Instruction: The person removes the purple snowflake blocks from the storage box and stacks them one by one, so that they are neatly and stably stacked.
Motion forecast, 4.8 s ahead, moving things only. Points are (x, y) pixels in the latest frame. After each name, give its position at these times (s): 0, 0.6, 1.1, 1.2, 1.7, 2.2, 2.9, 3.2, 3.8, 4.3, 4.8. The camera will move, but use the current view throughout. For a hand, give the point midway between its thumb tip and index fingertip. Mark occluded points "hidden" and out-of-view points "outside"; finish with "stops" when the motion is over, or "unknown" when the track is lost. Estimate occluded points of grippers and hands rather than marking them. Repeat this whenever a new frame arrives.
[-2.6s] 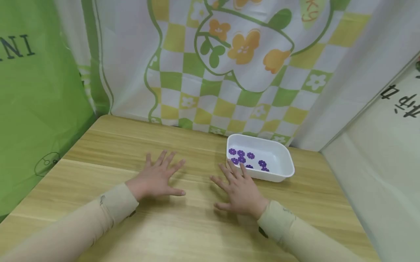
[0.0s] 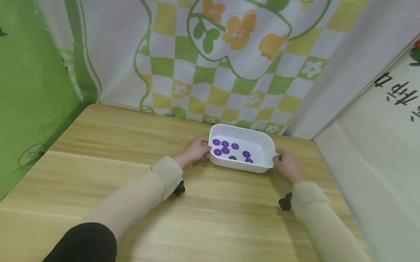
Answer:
white plastic storage box: (241, 148) (222, 153) (206, 155) (204, 156) (200, 157) stops
purple snowflake block: (232, 158) (232, 158) (232, 158) (232, 158) (232, 158) (232, 158) (232, 158) (232, 158) (193, 168) (194, 167) (198, 156)
left hand: (214, 145) (191, 151) (174, 155) (172, 155) (167, 157) (167, 157) (193, 146) (194, 157) (196, 167) (195, 165) (198, 155)
right hand: (277, 153) (259, 157) (242, 157) (239, 157) (231, 158) stops

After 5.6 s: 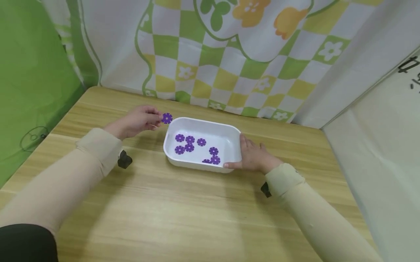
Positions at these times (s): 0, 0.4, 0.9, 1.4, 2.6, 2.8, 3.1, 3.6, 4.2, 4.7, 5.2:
purple snowflake block: (167, 118) (152, 125) (152, 132) (152, 135) (151, 138) stops
left hand: (166, 119) (152, 125) (153, 131) (153, 133) (152, 138) (152, 138) (151, 139) (159, 130) (205, 142) (212, 157) unknown

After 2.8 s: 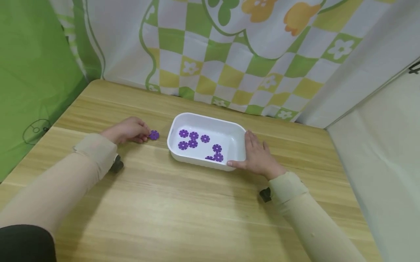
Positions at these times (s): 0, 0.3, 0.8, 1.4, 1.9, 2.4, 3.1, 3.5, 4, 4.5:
purple snowflake block: (209, 158) (209, 158) (209, 158) (209, 158) hidden hidden (208, 149) stops
left hand: (155, 134) (154, 135) (162, 126) (209, 140) (215, 155) unknown

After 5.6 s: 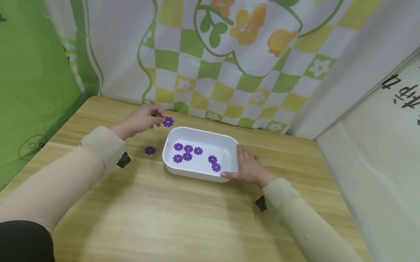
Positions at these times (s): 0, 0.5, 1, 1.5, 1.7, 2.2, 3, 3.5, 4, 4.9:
purple snowflake block: (168, 122) (151, 129) (145, 141) (147, 147) stops
left hand: (169, 120) (151, 127) (146, 139) (148, 144) (149, 144) (150, 144) (150, 142) (179, 132) (188, 151) (184, 154)

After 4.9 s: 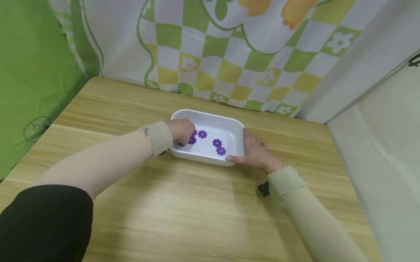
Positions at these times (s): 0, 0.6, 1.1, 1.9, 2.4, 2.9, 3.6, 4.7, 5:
purple snowflake block: (182, 142) (191, 133) (182, 115) (157, 115) (153, 129) stops
left hand: (188, 139) (192, 129) (183, 113) (158, 113) (154, 127) (154, 130) (154, 130) (160, 132) (159, 135)

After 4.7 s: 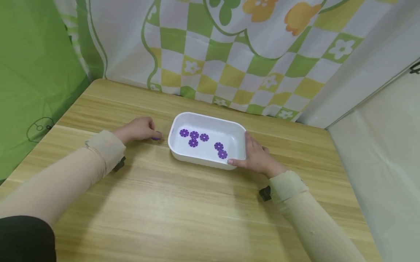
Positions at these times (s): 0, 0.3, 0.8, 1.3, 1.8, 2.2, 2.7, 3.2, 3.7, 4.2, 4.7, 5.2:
left hand: (162, 134) (161, 137) (161, 133) (182, 114) (204, 126) (202, 135) (196, 142) stops

